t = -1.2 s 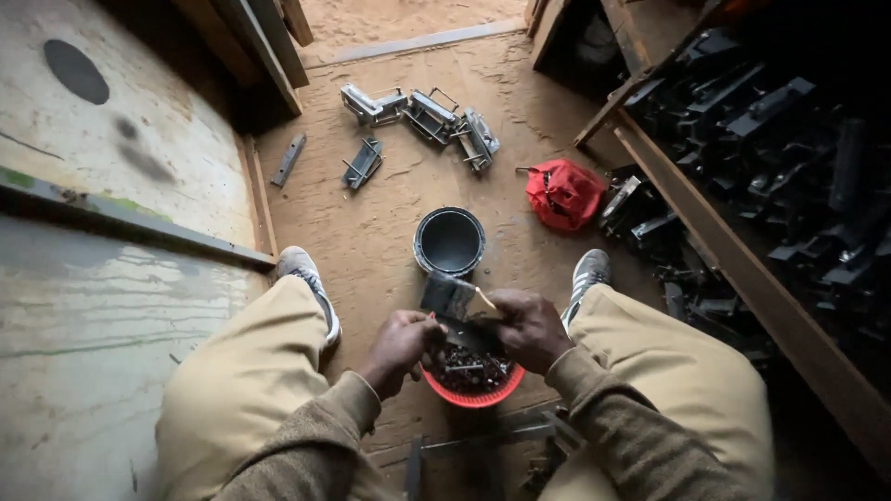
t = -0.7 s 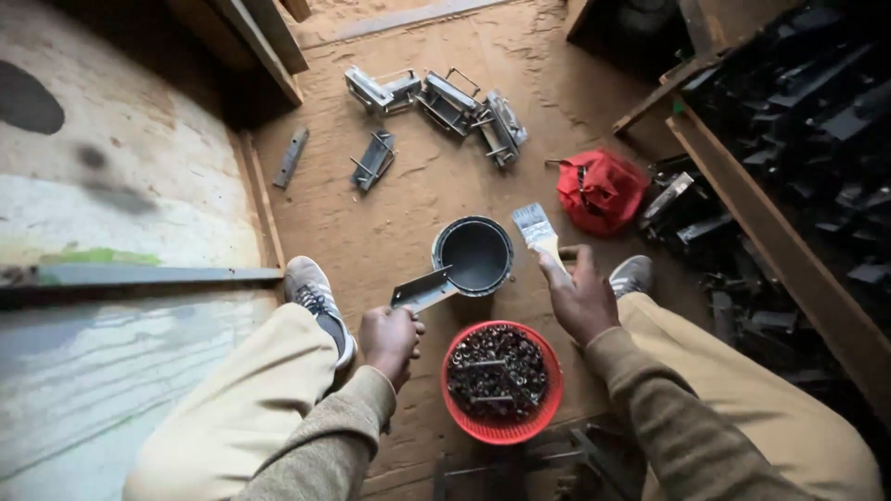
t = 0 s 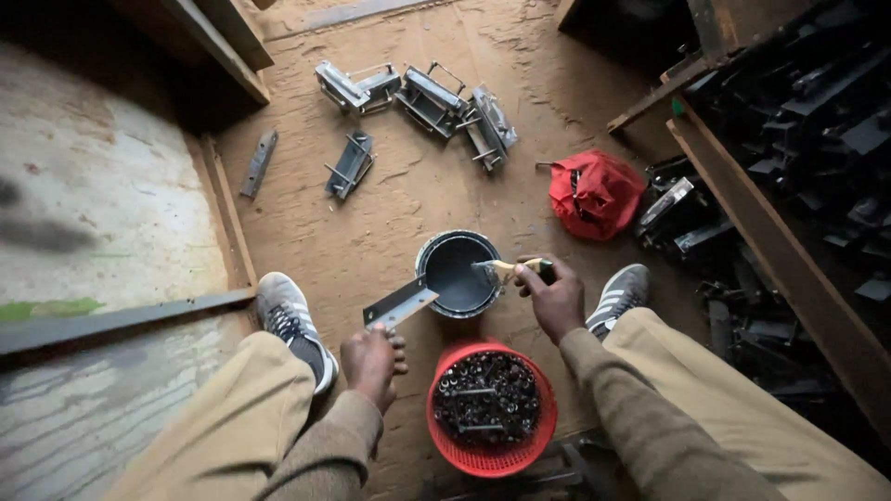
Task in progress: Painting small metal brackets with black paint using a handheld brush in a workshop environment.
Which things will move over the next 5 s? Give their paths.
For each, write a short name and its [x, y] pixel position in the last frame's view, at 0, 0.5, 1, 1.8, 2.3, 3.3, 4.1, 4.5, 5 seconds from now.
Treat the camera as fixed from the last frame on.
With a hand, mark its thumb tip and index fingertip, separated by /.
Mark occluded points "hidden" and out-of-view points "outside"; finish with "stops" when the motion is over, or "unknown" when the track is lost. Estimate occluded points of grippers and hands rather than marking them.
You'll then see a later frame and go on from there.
metal angle bracket with holes: [400, 305] [403, 309] [405, 307] [399, 313] [396, 316] [395, 317] [396, 316] [385, 299] [386, 285]
paintbrush with wooden handle: [511, 267] [482, 269] [474, 277] [486, 284] [473, 282] [419, 339] [464, 303] [433, 294] [395, 281]
left hand: [383, 326]/[396, 334] [383, 337]/[396, 341] [385, 335]/[400, 340] [376, 343]/[387, 354] [372, 342]/[384, 357] [369, 342]/[383, 349] [368, 342]/[385, 354] [355, 314]/[374, 329] [352, 294]/[364, 303]
right hand: [518, 269]/[519, 262] [485, 268]/[485, 268] [477, 279]/[478, 274] [511, 279]/[504, 284] [483, 269]/[486, 275] [428, 344]/[427, 337] [478, 306]/[476, 306] [453, 302]/[446, 295] [416, 290]/[411, 280]

